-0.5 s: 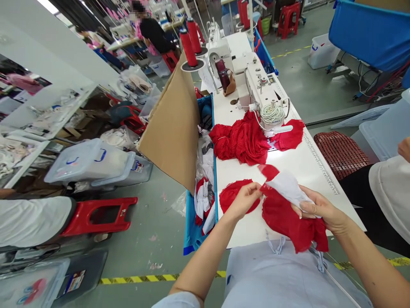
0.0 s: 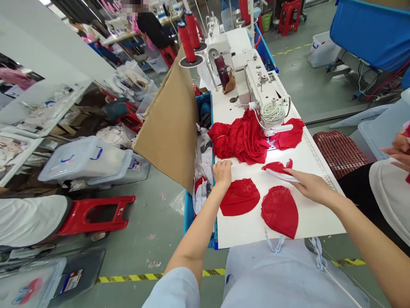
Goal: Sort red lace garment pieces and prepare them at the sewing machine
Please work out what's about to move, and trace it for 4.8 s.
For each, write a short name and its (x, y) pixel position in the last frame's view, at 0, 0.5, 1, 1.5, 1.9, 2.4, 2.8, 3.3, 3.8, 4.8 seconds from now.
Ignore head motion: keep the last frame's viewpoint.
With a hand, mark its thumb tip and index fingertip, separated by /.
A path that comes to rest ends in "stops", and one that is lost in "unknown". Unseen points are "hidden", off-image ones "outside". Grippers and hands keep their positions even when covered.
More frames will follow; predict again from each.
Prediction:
red and white fabric pieces: (281, 171) (289, 177) (290, 175) (285, 170) (286, 170) (289, 169) (287, 172) (288, 171) (290, 170) (287, 175)
left hand: (229, 166)/(234, 167) (238, 171)/(243, 168) (264, 166)/(266, 167) (259, 155)/(261, 157) (260, 157)/(263, 157) (279, 153)/(281, 157) (263, 156)/(266, 156) (266, 157)/(266, 158) (283, 158)/(278, 163) (267, 163)/(267, 170)
right hand: (291, 182)/(283, 173) (303, 184)/(302, 173) (312, 178)/(312, 177) (313, 168)/(313, 170) (316, 168)/(315, 164) (285, 171)/(281, 167) (296, 176)/(291, 165) (299, 174)/(296, 172) (290, 172)/(285, 167) (303, 169)/(299, 170)

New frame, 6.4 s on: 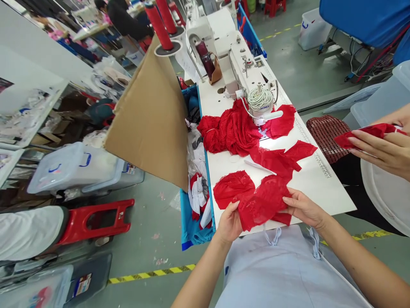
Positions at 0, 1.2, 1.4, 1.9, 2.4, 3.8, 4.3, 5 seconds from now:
red lace cup pieces: (264, 203) (272, 205) (272, 207) (271, 205) (269, 205) (269, 198) (267, 196) (275, 199)
left hand: (241, 202)/(247, 200) (276, 181)/(276, 181) (282, 184)/(280, 185) (281, 185)/(276, 184) (279, 191)/(274, 188) (271, 191)/(269, 190) (271, 191)/(272, 191) (277, 193)/(271, 192)
right hand: (282, 196)/(273, 195) (278, 209)/(274, 212) (284, 189)/(284, 187) (288, 183)/(285, 185) (287, 197)/(285, 198) (283, 196)/(285, 190) (280, 195)/(275, 194) (295, 191)/(287, 193)

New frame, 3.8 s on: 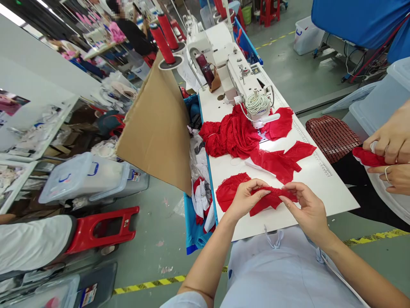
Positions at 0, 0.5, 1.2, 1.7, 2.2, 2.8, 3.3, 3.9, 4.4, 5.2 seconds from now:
red lace cup pieces: (270, 198) (269, 196) (276, 199) (276, 197) (278, 196) (281, 198) (279, 203) (267, 200) (267, 197) (277, 193)
left hand: (271, 190)/(269, 190) (271, 190)/(272, 191) (277, 192)/(271, 191) (273, 187)/(273, 192) (274, 184)/(273, 192) (278, 187)/(274, 192) (289, 193)/(279, 199) (264, 185)/(262, 189) (265, 182)/(261, 187) (281, 180)/(279, 184)
right hand: (283, 195)/(285, 188) (280, 193)/(275, 193) (294, 189)/(286, 192) (288, 188)/(285, 193) (289, 186)/(287, 194) (294, 186)/(291, 196) (289, 191)/(285, 199) (278, 199)/(276, 198) (283, 193)/(277, 195) (296, 180)/(287, 179)

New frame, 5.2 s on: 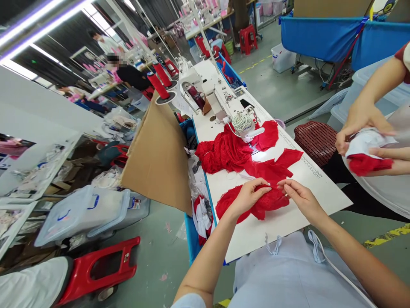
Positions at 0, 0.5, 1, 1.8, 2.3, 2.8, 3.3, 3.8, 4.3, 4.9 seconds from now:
red lace cup pieces: (269, 199) (275, 200) (281, 199) (289, 200) (284, 206) (289, 205) (292, 200) (296, 204) (298, 207) (299, 204)
left hand: (271, 187)/(270, 191) (283, 184)/(281, 188) (280, 199)/(277, 197) (273, 202)/(275, 201) (268, 199)/(277, 196) (270, 199)/(275, 203) (271, 196)/(268, 197) (264, 182)/(264, 187) (270, 198)/(265, 196) (284, 196)/(286, 194)
right hand: (283, 185)/(278, 185) (277, 189)/(277, 190) (287, 182)/(286, 184) (301, 180)/(299, 182) (297, 182)/(290, 185) (301, 185)/(295, 191) (308, 184)/(301, 187) (309, 189)/(304, 193) (316, 191)/(315, 188) (324, 193)/(313, 186)

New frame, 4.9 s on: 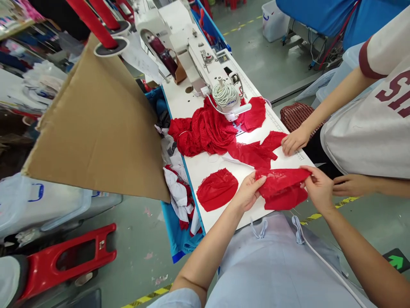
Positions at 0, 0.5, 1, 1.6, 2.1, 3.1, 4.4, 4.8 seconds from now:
red lace cup pieces: (283, 187) (288, 193) (285, 192) (276, 188) (275, 188) (276, 187) (271, 174) (269, 175)
left hand: (269, 180)/(271, 177) (267, 194)/(268, 195) (275, 190)/(275, 188) (249, 186)/(254, 183) (256, 181)/(257, 181) (256, 177)/(253, 177) (232, 165)/(229, 161) (233, 168)/(231, 165)
right hand: (306, 176)/(296, 169) (309, 194)/(302, 190) (304, 197)/(301, 194) (279, 185)/(273, 186) (277, 176)/(272, 177) (308, 183)/(308, 182) (292, 169)/(289, 168) (294, 172)/(289, 167)

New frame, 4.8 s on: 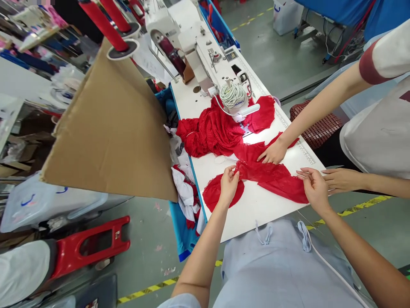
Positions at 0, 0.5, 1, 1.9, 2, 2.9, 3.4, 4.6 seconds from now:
red lace cup pieces: (277, 180) (276, 179) (288, 183) (287, 184) (288, 184) (293, 181) (293, 179) (295, 179)
left hand: (240, 171)/(237, 167) (240, 169)/(235, 169) (262, 171)/(257, 169) (259, 174)/(257, 171) (263, 175)/(262, 171) (314, 174)/(305, 173) (310, 169)/(300, 171) (318, 166)/(303, 170)
right hand: (305, 177)/(299, 172) (286, 167)/(289, 170) (321, 183)/(323, 182) (318, 185)/(323, 185) (317, 185)/(321, 184) (310, 183)/(308, 176) (317, 183)/(310, 183) (326, 169)/(311, 169)

